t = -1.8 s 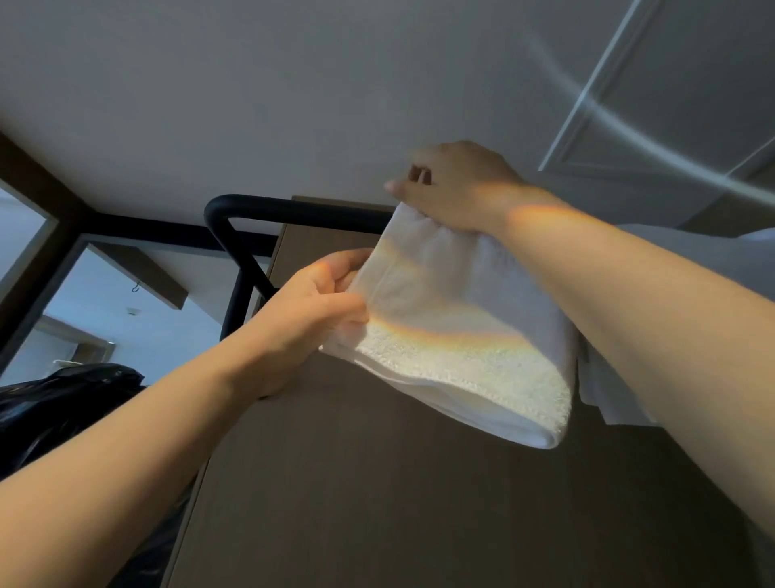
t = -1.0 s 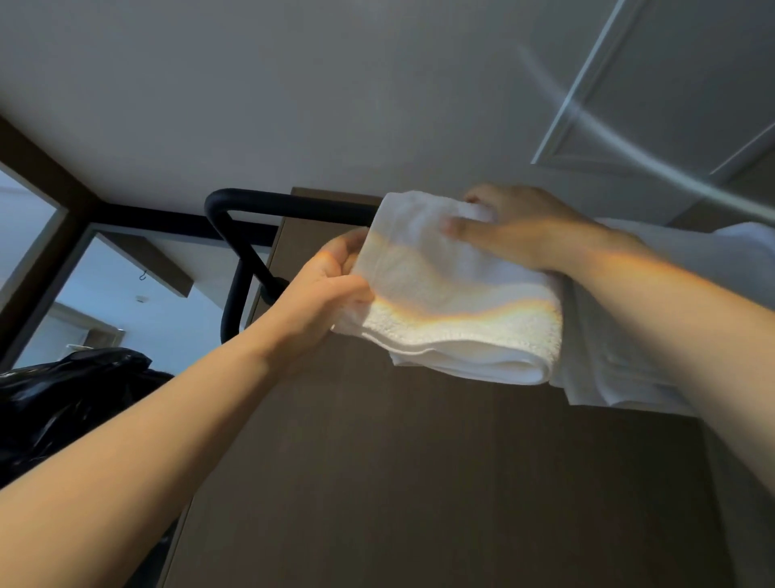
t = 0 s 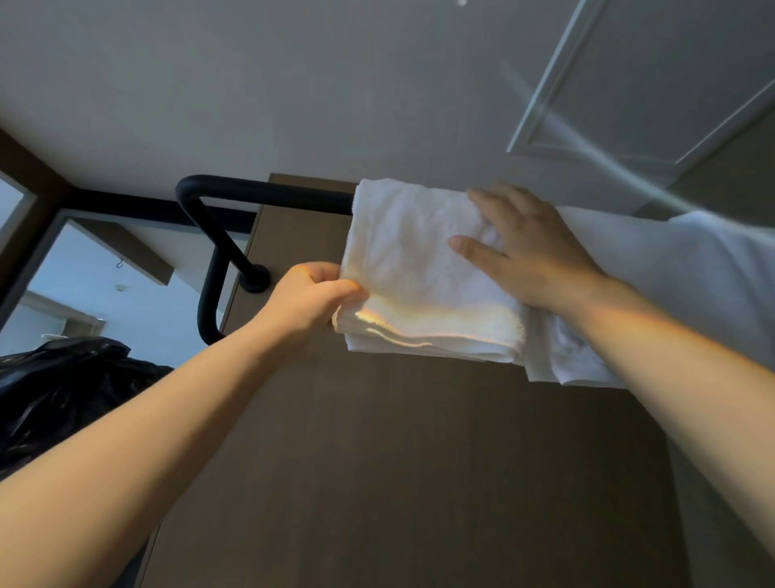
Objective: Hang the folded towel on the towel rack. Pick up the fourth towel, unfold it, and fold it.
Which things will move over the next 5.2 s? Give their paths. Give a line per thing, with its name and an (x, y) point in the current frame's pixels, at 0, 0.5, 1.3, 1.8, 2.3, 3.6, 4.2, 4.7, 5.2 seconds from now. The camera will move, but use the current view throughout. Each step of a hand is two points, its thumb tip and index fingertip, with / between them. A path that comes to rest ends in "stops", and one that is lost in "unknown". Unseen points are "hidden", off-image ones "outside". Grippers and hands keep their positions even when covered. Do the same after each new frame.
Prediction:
left hand: (364, 295)/(368, 294) (371, 298)/(378, 309) (361, 307)/(370, 310) (358, 306)/(370, 310) (359, 322)/(365, 315) (332, 459)/(328, 434) outside unknown
right hand: (456, 235)/(472, 189) (458, 318)/(481, 241) (500, 332)/(492, 334) (501, 335)/(493, 324) (495, 340)/(506, 332) (440, 491)/(455, 472) outside outside unknown

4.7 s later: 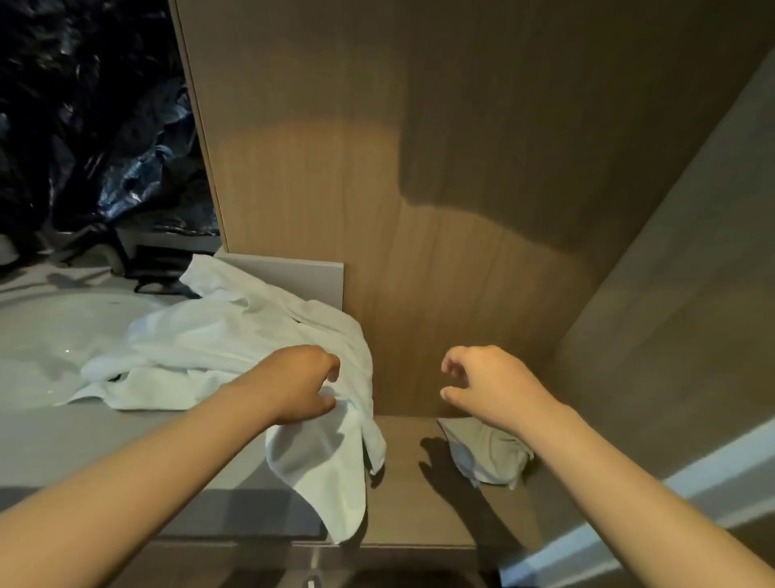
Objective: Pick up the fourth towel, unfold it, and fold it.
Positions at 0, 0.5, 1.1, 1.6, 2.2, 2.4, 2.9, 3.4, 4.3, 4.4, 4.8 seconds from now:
loose white towel: (242, 339) (242, 339) (242, 339) (242, 339) (271, 357) (271, 344) (248, 360) (254, 360) (267, 352) (267, 354) (254, 368)
left hand: (340, 390)/(339, 369) (301, 467)/(301, 444) (202, 410)/(208, 396) (222, 357)/(226, 346) (252, 321)/(247, 280) (254, 304)/(254, 288) (242, 296)/(228, 311) (207, 326)/(166, 332) (211, 331)/(179, 339) (210, 323)/(184, 339) (231, 296)/(241, 313)
right hand: (437, 385)/(440, 366) (397, 441)/(399, 428) (289, 405)/(291, 395) (283, 351)/(295, 338) (309, 302)/(303, 312) (309, 273)/(301, 280) (276, 313)/(274, 290) (304, 307)/(316, 315) (341, 294)/(335, 309) (325, 300)/(325, 306) (243, 334)/(254, 312)

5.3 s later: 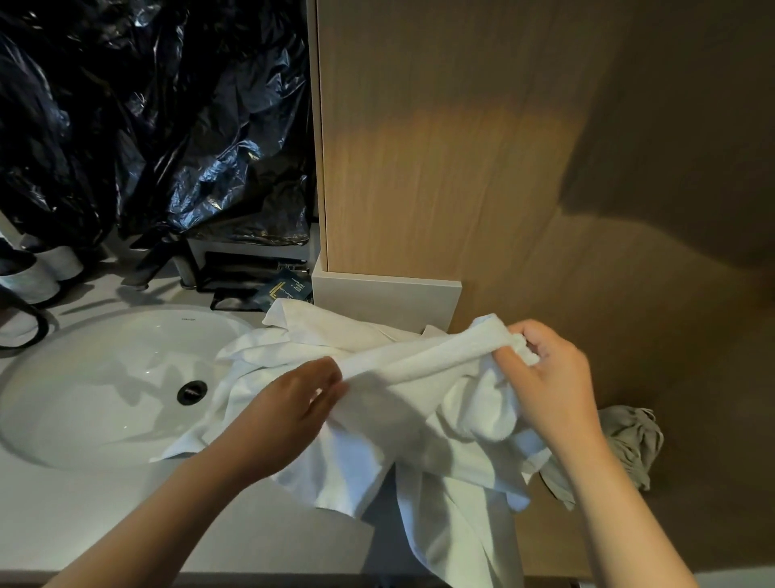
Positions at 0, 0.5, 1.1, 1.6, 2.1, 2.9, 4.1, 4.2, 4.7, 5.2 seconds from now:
loose white towel: (394, 412) (387, 410) (386, 400) (404, 416) (416, 426) (420, 408) (374, 414) (372, 414) (366, 413) (393, 416)
left hand: (343, 380)/(335, 397) (330, 354)/(337, 360) (348, 340)/(332, 349) (400, 352)/(413, 330) (415, 354)/(424, 365) (401, 318)/(411, 285) (320, 412)/(327, 386) (319, 416)/(325, 394) (303, 398)/(317, 393) (345, 359)/(353, 343)
right hand: (494, 345)/(495, 352) (486, 338)/(505, 366) (475, 325)/(473, 308) (450, 367)/(437, 354) (464, 378)/(458, 366) (500, 342)/(503, 370) (413, 390)/(407, 344) (407, 383)/(401, 348) (408, 369)/(410, 370) (438, 359)/(431, 354)

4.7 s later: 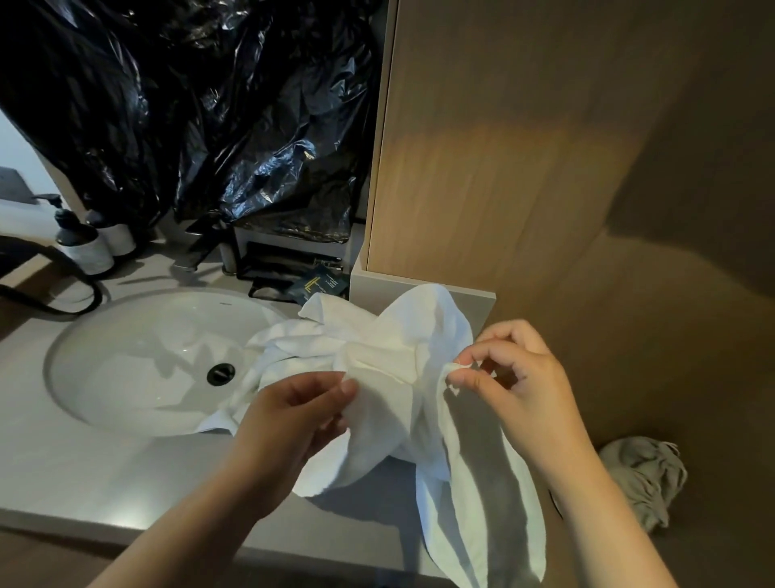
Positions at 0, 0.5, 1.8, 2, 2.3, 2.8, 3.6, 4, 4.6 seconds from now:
loose white towel: (412, 406) (438, 411) (464, 424) (457, 416) (419, 350) (399, 336) (432, 317) (452, 265) (439, 304)
left hand: (352, 385)/(361, 384) (393, 354)/(403, 338) (432, 342)/(446, 319) (430, 288)/(445, 255) (430, 176)/(453, 151) (396, 116)/(410, 99) (361, 89)/(372, 73) (318, 53)/(324, 33) (490, 139)/(496, 109)
right hand: (450, 370)/(453, 371) (482, 363)/(478, 357) (456, 338)/(462, 336) (459, 301)/(469, 302) (463, 215)/(466, 229) (484, 290)/(481, 308) (603, 302)/(599, 282) (680, 191)/(681, 174) (542, 193)/(534, 171)

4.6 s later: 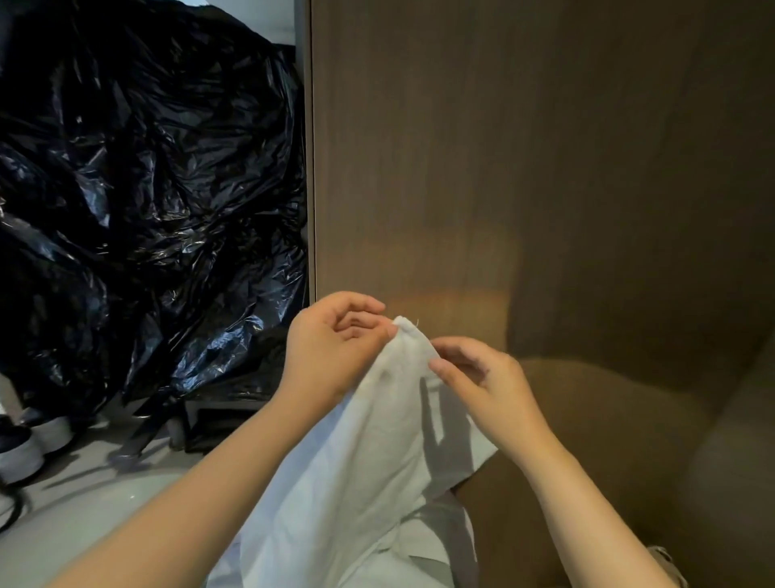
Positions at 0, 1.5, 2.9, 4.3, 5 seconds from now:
loose white towel: (369, 467) (423, 523) (412, 534) (440, 515) (471, 520)
left hand: (385, 330)/(383, 314) (380, 437)/(365, 456) (390, 471)/(386, 438) (390, 382)/(371, 369) (466, 431)/(450, 418)
right hand: (432, 360)/(424, 344) (528, 367)/(523, 375) (473, 400)/(472, 415) (519, 399)/(518, 398) (491, 392)/(483, 398)

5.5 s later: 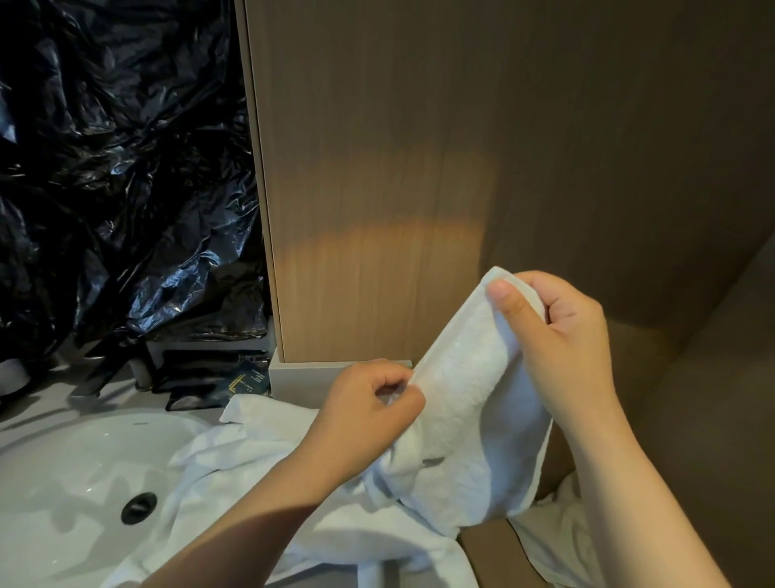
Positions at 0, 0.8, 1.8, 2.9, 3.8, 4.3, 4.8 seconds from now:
loose white towel: (448, 449) (382, 435) (375, 477) (386, 518) (383, 517) (381, 504) (377, 500)
left hand: (418, 393)/(406, 414) (353, 317)/(347, 342) (309, 415)/(292, 445) (287, 442)/(298, 470) (275, 458)/(277, 451) (260, 432)/(277, 440) (250, 446)/(242, 421)
right hand: (496, 279)/(487, 301) (539, 259)/(521, 289) (515, 322)/(503, 332) (534, 386)/(524, 392) (520, 380)/(510, 387) (535, 371)/(525, 378) (520, 365)/(508, 373)

